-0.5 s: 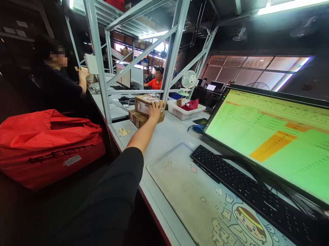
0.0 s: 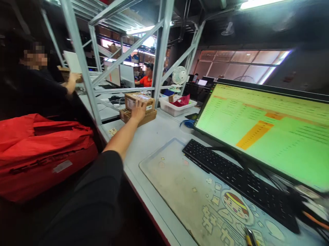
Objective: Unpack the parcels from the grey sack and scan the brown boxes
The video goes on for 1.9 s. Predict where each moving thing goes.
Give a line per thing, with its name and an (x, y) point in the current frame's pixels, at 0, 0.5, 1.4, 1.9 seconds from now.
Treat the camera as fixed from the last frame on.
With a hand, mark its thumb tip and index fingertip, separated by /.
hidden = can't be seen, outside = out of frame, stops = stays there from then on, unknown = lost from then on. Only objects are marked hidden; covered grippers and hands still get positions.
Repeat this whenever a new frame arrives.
left hand: (143, 112)/(145, 102) (142, 161)/(142, 157) stops

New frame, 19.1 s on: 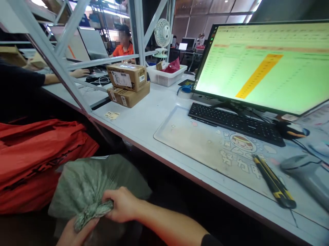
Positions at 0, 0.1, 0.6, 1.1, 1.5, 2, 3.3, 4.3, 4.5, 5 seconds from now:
grey woven sack: (98, 195) (93, 192) (97, 196) (95, 196) (94, 191) (96, 191) (96, 190) stops
left hand: (97, 211)/(99, 210) (99, 199)/(100, 197) (99, 186)/(98, 187) (94, 198)/(97, 192) (101, 204)/(101, 191) (103, 192)/(103, 189) (99, 190)/(100, 192) (103, 189)/(104, 187) (104, 191)/(105, 187) (100, 188)/(100, 188)
right hand: (101, 213)/(102, 204) (104, 198)/(102, 190) (112, 194)/(111, 183) (117, 179)/(115, 166) (102, 192)/(102, 185) (108, 186)/(111, 186) (106, 186)/(111, 191) (103, 187)/(112, 189) (102, 188)/(112, 189) (104, 188)/(110, 190)

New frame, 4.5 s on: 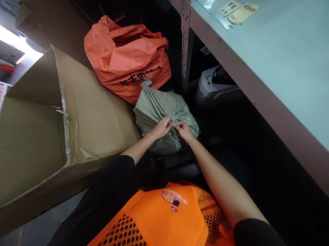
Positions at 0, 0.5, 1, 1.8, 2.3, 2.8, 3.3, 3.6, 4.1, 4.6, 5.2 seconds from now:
left hand: (172, 125)/(173, 122) (169, 121)/(169, 121) (172, 125)/(171, 123) (174, 125)/(173, 125) (168, 119)/(168, 121) (168, 121)/(168, 122) (167, 122)/(169, 124) (170, 122)/(170, 122) (171, 121)/(170, 125) (167, 119)/(168, 120) (170, 117)/(171, 118)
right hand: (172, 123)/(178, 128) (173, 124)/(176, 128) (173, 124)/(176, 128) (177, 127)/(178, 130) (174, 128)/(174, 130) (175, 125)/(175, 126) (172, 126)/(170, 126) (174, 130)/(174, 130) (173, 127)/(175, 126) (174, 128)/(174, 130) (174, 127)/(173, 129)

